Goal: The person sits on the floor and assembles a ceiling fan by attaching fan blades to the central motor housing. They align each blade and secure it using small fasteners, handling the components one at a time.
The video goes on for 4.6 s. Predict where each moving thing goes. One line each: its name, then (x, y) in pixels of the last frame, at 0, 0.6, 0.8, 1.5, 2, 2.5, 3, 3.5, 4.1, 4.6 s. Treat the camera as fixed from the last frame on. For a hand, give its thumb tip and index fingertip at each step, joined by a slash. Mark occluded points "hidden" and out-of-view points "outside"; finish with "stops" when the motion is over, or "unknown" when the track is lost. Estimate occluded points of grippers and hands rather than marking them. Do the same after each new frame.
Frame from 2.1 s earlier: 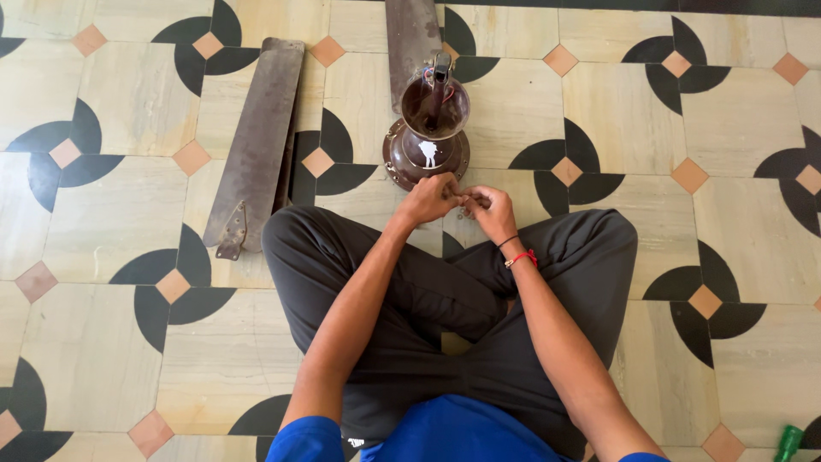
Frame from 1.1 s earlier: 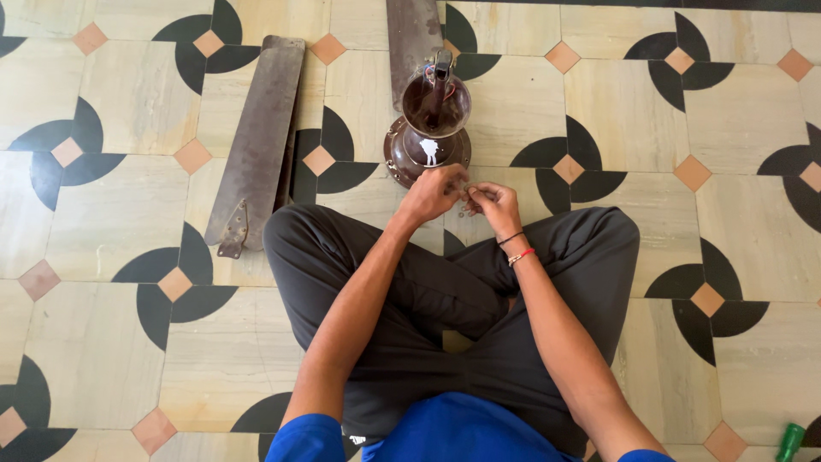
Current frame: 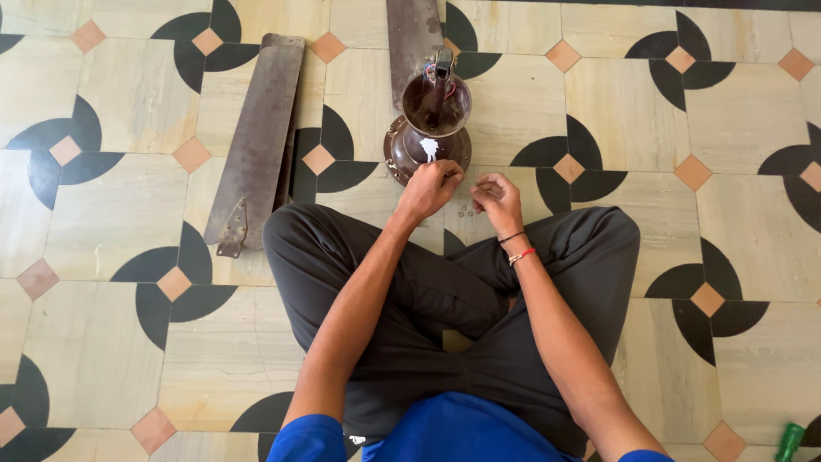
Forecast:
left hand: (459, 177)/(459, 173) (463, 182)/(463, 180) (463, 187)/(464, 182) (458, 183)/(454, 176) (457, 182)/(453, 177) (457, 182)/(454, 177) (457, 182)/(455, 177) (437, 166)/(433, 166) (411, 152)/(378, 142) (412, 152)/(386, 140)
right hand: (475, 187)/(476, 188) (467, 193)/(469, 189) (468, 192)/(471, 189) (470, 205)/(471, 199) (474, 202)/(472, 199) (477, 202)/(472, 199) (473, 201)/(473, 199) (472, 199)/(473, 196) (455, 207)/(472, 166) (455, 207)/(470, 166)

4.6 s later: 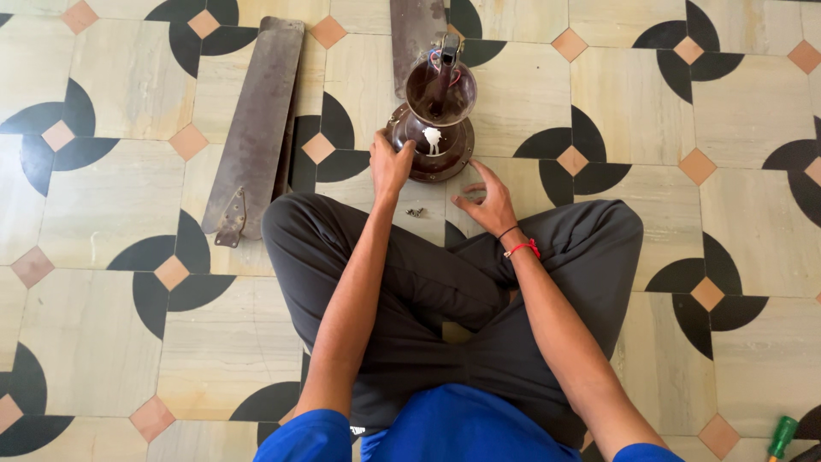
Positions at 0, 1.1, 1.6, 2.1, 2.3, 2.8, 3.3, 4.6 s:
left hand: (412, 143)/(385, 130) (405, 140)/(384, 127) (402, 133)/(384, 121) (404, 129)/(386, 117) (405, 137)/(384, 126) (406, 147)/(376, 145) (412, 152)/(379, 143) (407, 129)/(385, 123)
right hand: (455, 200)/(471, 158) (452, 202)/(469, 160) (449, 205)/(463, 166) (447, 206)/(457, 169) (451, 198)/(461, 167) (449, 197)/(472, 153) (454, 194)/(474, 153) (450, 199)/(463, 167)

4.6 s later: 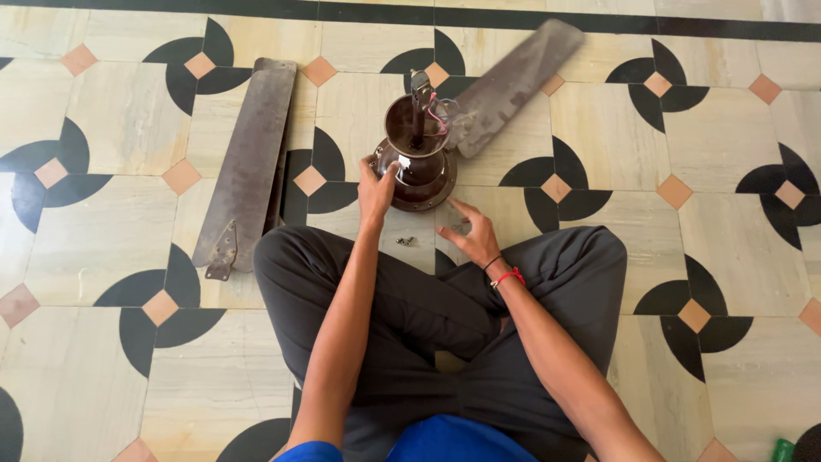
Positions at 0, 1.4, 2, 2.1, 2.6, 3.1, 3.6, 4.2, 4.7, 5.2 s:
left hand: (395, 164)/(374, 158) (410, 187)/(372, 177) (400, 175)/(369, 166) (399, 174)/(369, 165) (402, 172)/(370, 163) (412, 173)/(407, 176) (448, 189)/(450, 180) stops
right hand: (439, 229)/(451, 198) (439, 229)/(459, 184) (434, 241)/(445, 195) (431, 244)/(443, 197) (422, 252)/(432, 201) (430, 234)/(435, 206) (439, 232)/(439, 230) (436, 228)/(437, 231) (467, 216)/(468, 221) (477, 214)/(481, 224)

